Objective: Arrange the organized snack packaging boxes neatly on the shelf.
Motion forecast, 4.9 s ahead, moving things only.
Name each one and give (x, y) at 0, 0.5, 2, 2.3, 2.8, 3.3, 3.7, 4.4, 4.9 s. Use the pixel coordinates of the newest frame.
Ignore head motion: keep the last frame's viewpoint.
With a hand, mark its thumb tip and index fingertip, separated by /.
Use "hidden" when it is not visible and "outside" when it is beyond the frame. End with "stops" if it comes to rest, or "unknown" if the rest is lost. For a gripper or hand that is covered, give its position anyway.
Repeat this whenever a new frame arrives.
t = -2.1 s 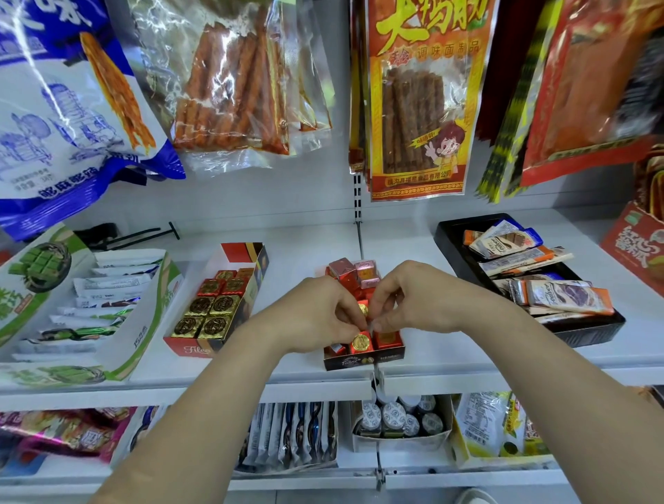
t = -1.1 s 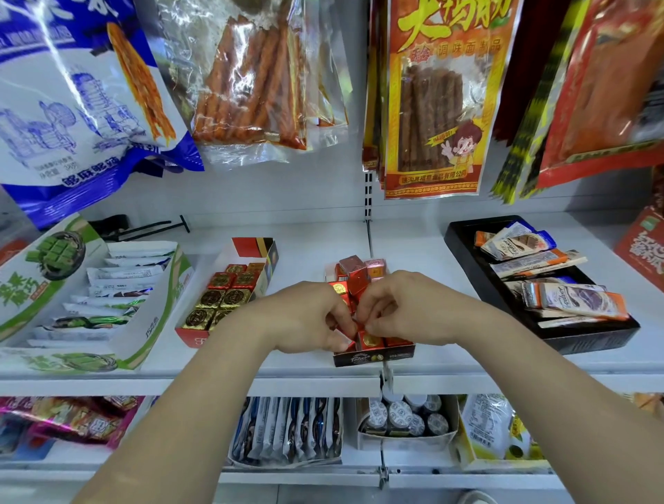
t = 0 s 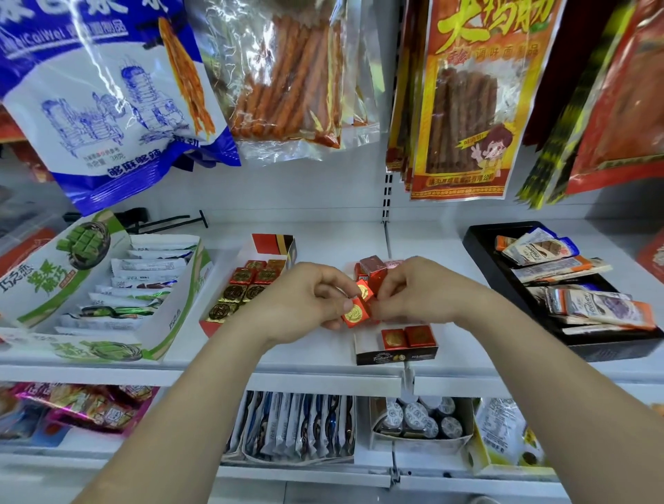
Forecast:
red chocolate cube with gold seal: (355, 313) (371, 342) stops
red chocolate cube with gold seal: hidden (394, 310) hidden hidden (392, 307) (395, 312) (403, 271) (413, 319) (414, 315)
left hand: (350, 303)/(359, 297) (377, 328)/(382, 323) (385, 332)/(375, 323) (381, 334)/(369, 327) (369, 315)/(378, 313) (375, 316)/(384, 301) (398, 272)/(399, 272) (406, 312)/(418, 309) (412, 293)/(412, 279)
right hand: (363, 315)/(379, 314) (370, 297)/(372, 280) (390, 340)/(379, 330) (394, 333)/(381, 325) (390, 305)/(390, 292) (389, 317)/(400, 302) (398, 285)/(404, 271) (409, 295)/(401, 289) (415, 274)/(406, 278)

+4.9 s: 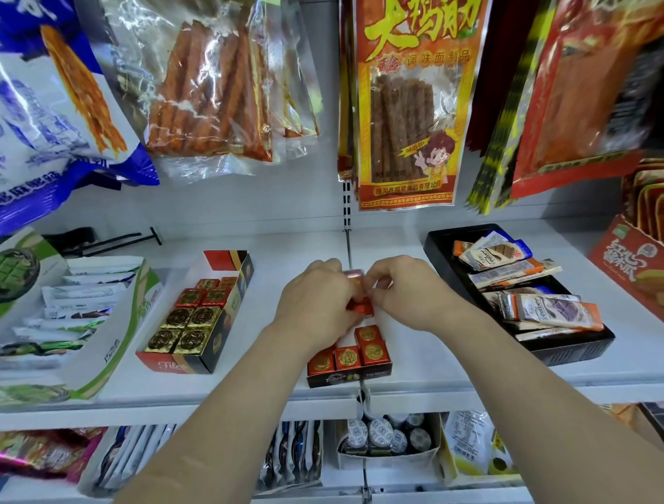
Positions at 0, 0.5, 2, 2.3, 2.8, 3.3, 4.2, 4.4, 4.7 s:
red chocolate cube with gold seal: (324, 335) (324, 335) (324, 335) (324, 335) (324, 335) (324, 335) (340, 330) (343, 335) (343, 337)
red chocolate cube with gold seal: (360, 306) (360, 300) (343, 280) (359, 286) (347, 294) (335, 302) hidden hidden hidden
left hand: (368, 306)/(368, 290) (372, 299)/(364, 286) (353, 289)/(363, 260) (353, 277)/(362, 261) (372, 314)/(371, 311) (327, 301)/(337, 301) (344, 334)/(355, 314) (348, 330)/(354, 315) (349, 329)/(355, 319)
right hand: (370, 286)/(362, 290) (367, 309)/(361, 295) (350, 266)/(344, 277) (357, 271)/(351, 273) (372, 306)/(365, 307) (361, 315)/(363, 314) (359, 318)/(353, 314) stops

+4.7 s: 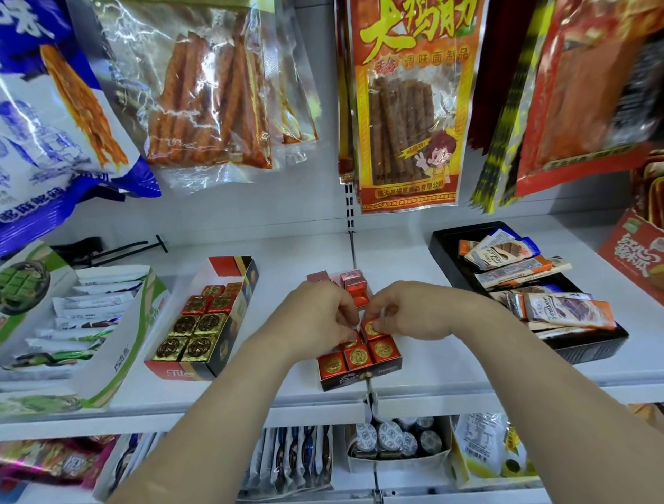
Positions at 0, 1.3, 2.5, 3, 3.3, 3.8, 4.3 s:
red chocolate cube with gold seal: hidden (328, 301) (324, 319) (329, 339) (326, 346) stops
left hand: (355, 333)/(361, 322) (336, 311)/(337, 282) (335, 325)/(328, 311) (337, 329)/(314, 342) (316, 318)/(319, 321) (332, 310)/(322, 296) (317, 296)/(312, 302)
right hand: (366, 321)/(358, 320) (333, 303)/(325, 293) (335, 322)/(324, 312) (330, 328)/(323, 325) (323, 336)/(321, 337) (355, 293)/(344, 285) (338, 305)/(331, 285)

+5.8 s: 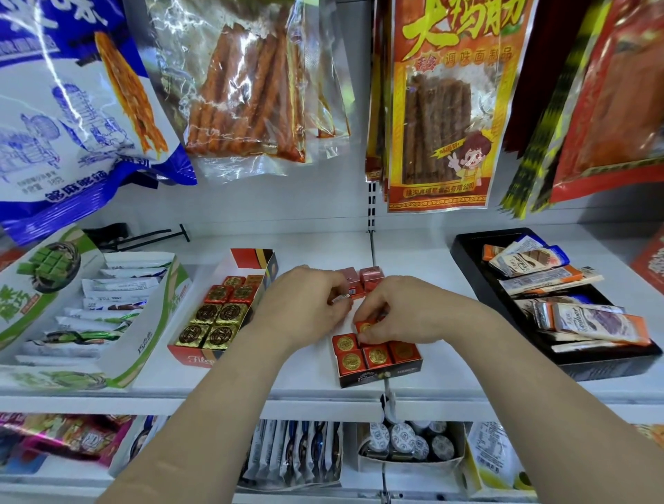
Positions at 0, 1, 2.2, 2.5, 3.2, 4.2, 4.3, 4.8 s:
black and red chocolate display box: (381, 374) (381, 374) (370, 382) stops
red chocolate cube with gold seal: hidden hidden (383, 309) (381, 297) (379, 295) (387, 318) stops
left hand: (351, 290)/(351, 281) (349, 323)/(357, 316) (375, 352)/(365, 303) (357, 301)/(371, 301) (381, 298)/(388, 287) (381, 311)/(386, 306) (383, 308)/(386, 303) (361, 288)/(362, 264)
right hand: (355, 334)/(349, 327) (366, 328)/(354, 321) (382, 301)/(375, 299) (374, 309)/(374, 298) (378, 298)/(379, 305) (383, 310)/(378, 310) (384, 310)/(378, 309) (382, 281)/(377, 264)

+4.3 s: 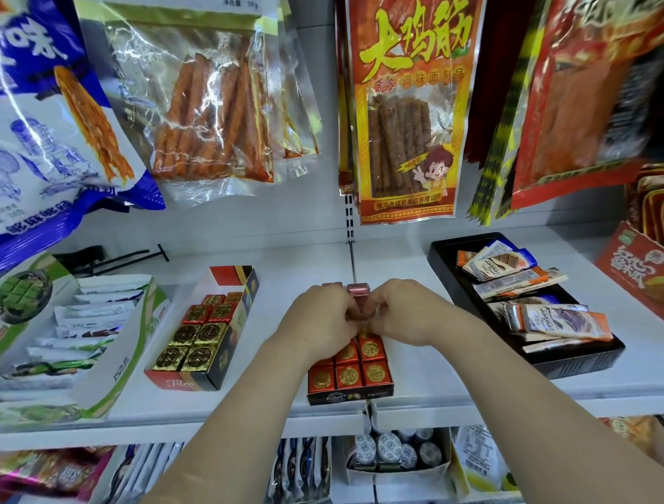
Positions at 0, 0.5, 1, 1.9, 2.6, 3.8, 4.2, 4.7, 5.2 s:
red chocolate cube with gold seal: (332, 286) (333, 293) (334, 294) (333, 302) (337, 313) (344, 335) stops
pink chocolate cube with gold seal: hidden (358, 293) (357, 293) (358, 298) (361, 310) stops
left hand: (362, 319)/(365, 314) (340, 300)/(341, 276) (334, 296)/(338, 279) (337, 303)/(338, 287) (350, 331)/(349, 313) (345, 306)/(339, 294) (338, 286)/(332, 297) (321, 296)/(329, 289) (327, 324)/(335, 302)
right hand: (363, 321)/(358, 320) (360, 292)/(355, 276) (350, 296)/(333, 279) (355, 303)/(351, 291) (360, 301)/(353, 291) (366, 288)/(360, 291) (356, 297)/(341, 282) (339, 293)/(337, 284) (344, 308)/(335, 306)

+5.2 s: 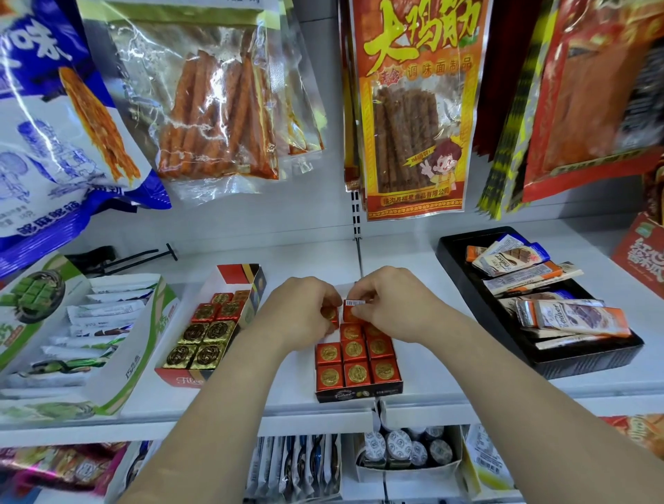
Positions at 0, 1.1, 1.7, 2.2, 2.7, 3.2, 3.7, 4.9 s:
red chocolate cube with gold seal: (330, 315) hidden (329, 334) (347, 321) (352, 320) (337, 333) hidden (327, 315)
pink chocolate cube with gold seal: (370, 311) (370, 311) (370, 311) (370, 311) (371, 309) (370, 309) (370, 309) (365, 297)
left hand: (335, 321)/(343, 299) (345, 315)/(354, 314) (331, 323)/(335, 318) (343, 313)/(349, 306) (357, 323)/(362, 311) (352, 320)/(363, 308) (360, 301)/(363, 303) (324, 302)/(339, 287)
right hand: (352, 305)/(343, 303) (375, 306)/(366, 311) (369, 308)/(362, 309) (379, 286)/(369, 288) (377, 290)/(368, 293) (375, 299)/(366, 296) (383, 292)/(377, 306) (357, 300)/(348, 287)

